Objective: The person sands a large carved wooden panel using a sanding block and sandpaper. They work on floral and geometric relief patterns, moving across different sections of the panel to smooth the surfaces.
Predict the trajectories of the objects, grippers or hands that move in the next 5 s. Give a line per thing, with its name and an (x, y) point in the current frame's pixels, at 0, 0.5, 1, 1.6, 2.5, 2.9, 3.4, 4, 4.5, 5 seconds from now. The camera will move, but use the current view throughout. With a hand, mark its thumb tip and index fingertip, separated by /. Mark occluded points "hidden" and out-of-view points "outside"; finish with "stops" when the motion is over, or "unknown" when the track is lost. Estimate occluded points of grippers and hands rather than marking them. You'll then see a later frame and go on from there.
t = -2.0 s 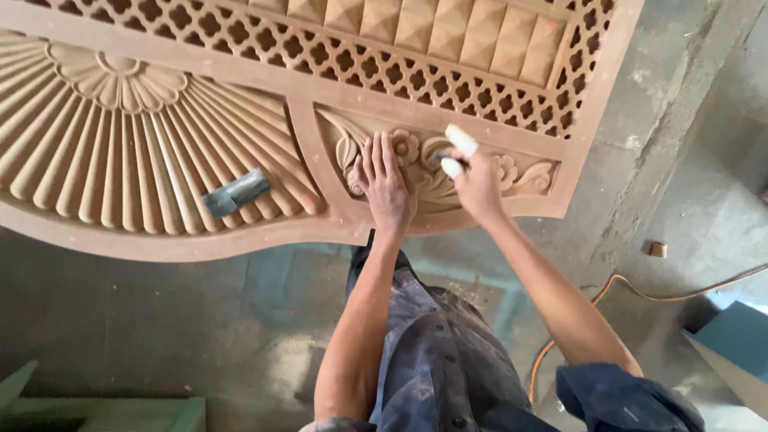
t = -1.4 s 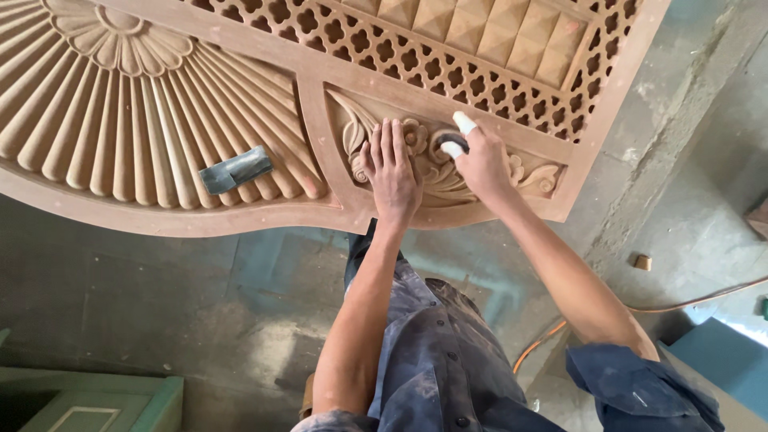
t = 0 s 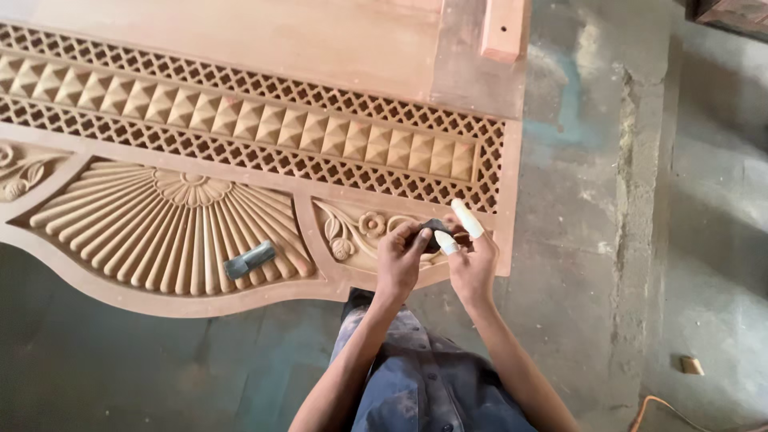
small folded dark gray sandpaper: (433, 233) (439, 246) (440, 252) (444, 251) (464, 258) (461, 260) (456, 268) (457, 264) (453, 285) (479, 245)
left hand: (429, 230)/(431, 233) (420, 235)/(426, 244) (437, 263)/(428, 252) (444, 270)/(434, 257) (445, 278)/(443, 253) (446, 266)/(442, 253) (446, 262)/(455, 258) (443, 271)/(441, 261) (444, 295)/(447, 296) (443, 248)/(439, 241)
right hand: (443, 233)/(456, 205) (455, 235)/(446, 215) (454, 243)/(450, 226) (448, 280)/(463, 238) (483, 257)/(494, 232) (471, 263)/(482, 239) (468, 274)/(471, 266) (463, 272)/(461, 256) (457, 288)/(457, 278) (469, 240)/(470, 235)

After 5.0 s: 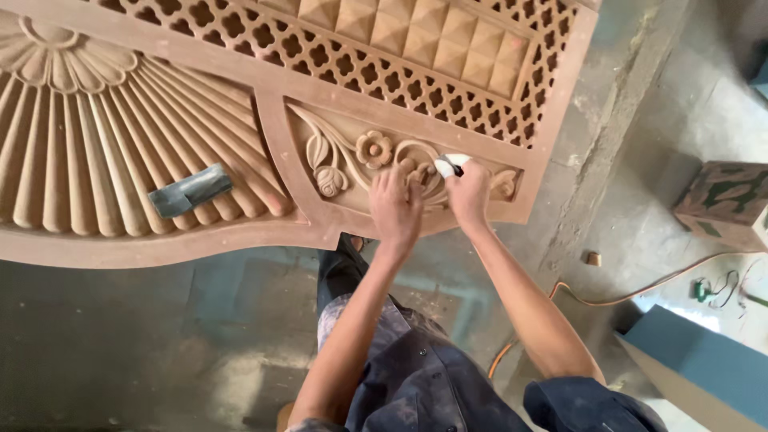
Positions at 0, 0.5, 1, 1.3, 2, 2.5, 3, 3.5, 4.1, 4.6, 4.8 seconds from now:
small folded dark gray sandpaper: (456, 169) (429, 148) (436, 149) (423, 139) (433, 149) (440, 155) (428, 194) (426, 190) (421, 181) (417, 180) (421, 174)
left hand: (415, 174)/(409, 163) (396, 162)/(390, 149) (396, 160)/(386, 144) (391, 173)/(377, 142) (393, 169)/(374, 142) (390, 164)/(373, 141) (390, 166)/(373, 143) (389, 163)/(375, 147) (387, 163)/(373, 149) (389, 157)/(371, 141) (387, 157)/(370, 139)
right hand: (444, 161)/(447, 155) (440, 160)/(441, 157) (438, 151)/(445, 152) (433, 147)/(438, 147) (420, 151)/(424, 150) (437, 158)/(449, 164) (432, 186)/(443, 193) (437, 179)/(446, 187) (432, 176)/(440, 186) (430, 170)/(438, 176) (430, 173)/(436, 179)

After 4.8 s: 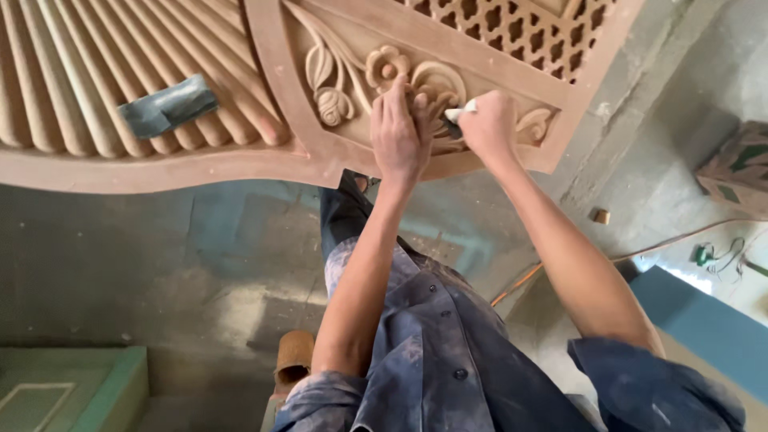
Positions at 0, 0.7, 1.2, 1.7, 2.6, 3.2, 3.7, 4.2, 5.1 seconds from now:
small folded dark gray sandpaper: (451, 126) (436, 131) (447, 122) (439, 113) (423, 97) hidden hidden hidden (419, 74)
left hand: (420, 105)/(402, 81) (415, 104)/(405, 81) (414, 109)/(408, 91) (421, 136)/(431, 105) (431, 131)/(435, 90) (431, 127)/(423, 80) (438, 128)/(438, 82) (425, 125)/(438, 89) (416, 105)/(430, 80)
right hand: (461, 125)/(467, 133) (448, 121)/(457, 129) (449, 113)/(461, 123) (471, 112)/(505, 94) (462, 112)/(492, 87) (457, 118)/(486, 87) (460, 108)/(484, 89) stops

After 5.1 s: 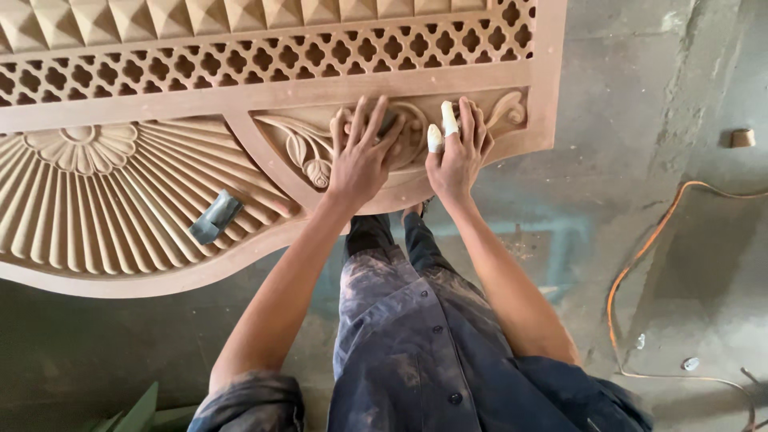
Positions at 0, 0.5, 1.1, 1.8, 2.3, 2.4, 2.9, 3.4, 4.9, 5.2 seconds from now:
small folded dark gray sandpaper: (386, 122) (379, 136) hidden hidden (376, 95) (383, 88) (378, 91) (370, 113) hidden hidden
left hand: (394, 149)/(399, 123) (374, 138)/(361, 131) (391, 108)/(401, 97) (385, 99)/(387, 91) (380, 103)/(366, 96) (381, 99)/(365, 92) (383, 102)/(367, 105) (374, 115)/(364, 118) (389, 103)/(384, 97) (390, 105)/(389, 99)
right hand: (437, 132)/(449, 108) (435, 136)/(444, 107) (429, 121)/(443, 118) (435, 129)/(455, 101) (435, 122)/(456, 92) (434, 132)/(450, 108) (434, 126)/(455, 100) (434, 116)/(458, 99) (420, 137)/(443, 121) (422, 140)/(441, 124)

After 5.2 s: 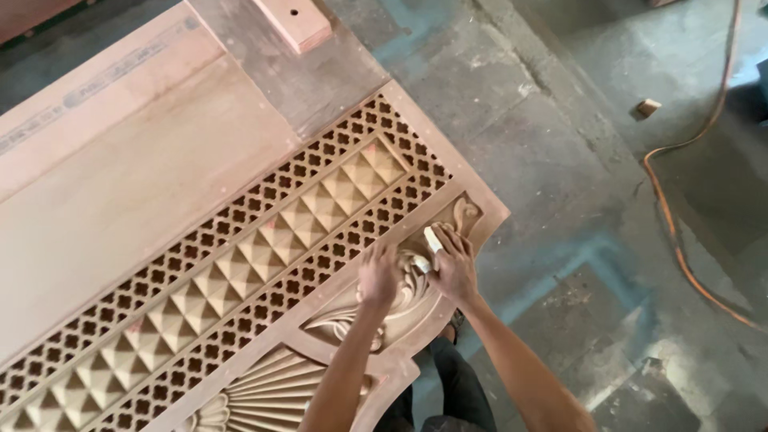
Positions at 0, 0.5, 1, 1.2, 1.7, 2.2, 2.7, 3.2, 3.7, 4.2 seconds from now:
left hand: (394, 264)/(391, 261) (390, 267)/(388, 262) (395, 268)/(401, 255) (394, 267)/(398, 262) (399, 266)/(403, 258) (400, 261)/(405, 256) (401, 268)/(409, 254) (415, 300)/(418, 292) (410, 289)/(416, 273) (409, 291)/(402, 265)
right hand: (430, 270)/(433, 252) (425, 265)/(428, 235) (423, 260)/(428, 234) (426, 259)/(433, 234) (424, 261)/(435, 232) (425, 263)/(434, 237) (432, 259)/(446, 235) (432, 245)/(441, 222) (430, 250)/(438, 224) (429, 251)/(437, 224)

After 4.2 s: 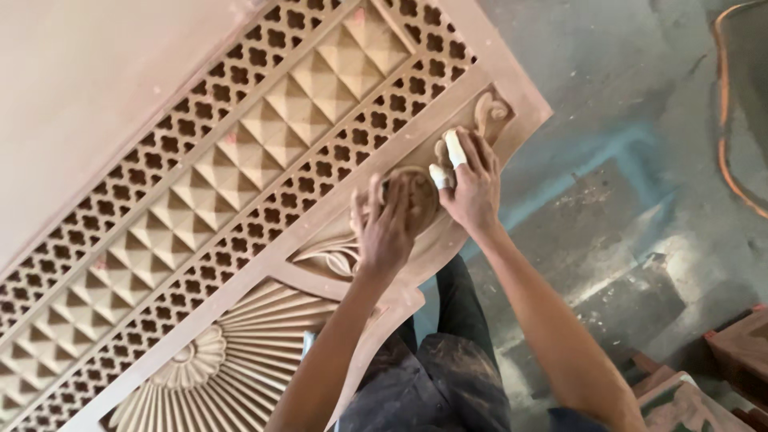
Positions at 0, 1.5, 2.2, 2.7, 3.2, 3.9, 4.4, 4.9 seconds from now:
small folded dark gray sandpaper: hidden (401, 198) (402, 206) (408, 198) (398, 210) (385, 227) (396, 224) (395, 229)
left hand: (411, 217)/(404, 186) (426, 232)/(411, 200) (429, 237)/(423, 200) (437, 231)/(426, 197) (427, 245)/(397, 218) (430, 238)/(400, 213) (439, 235)/(403, 216) (432, 224)/(393, 216)
right hand: (439, 170)/(452, 136) (439, 168)/(454, 131) (438, 168)/(452, 134) (436, 167)/(448, 133) (434, 166)/(446, 132) (435, 162)/(450, 130) (433, 164)/(450, 129) (426, 171)/(437, 134)

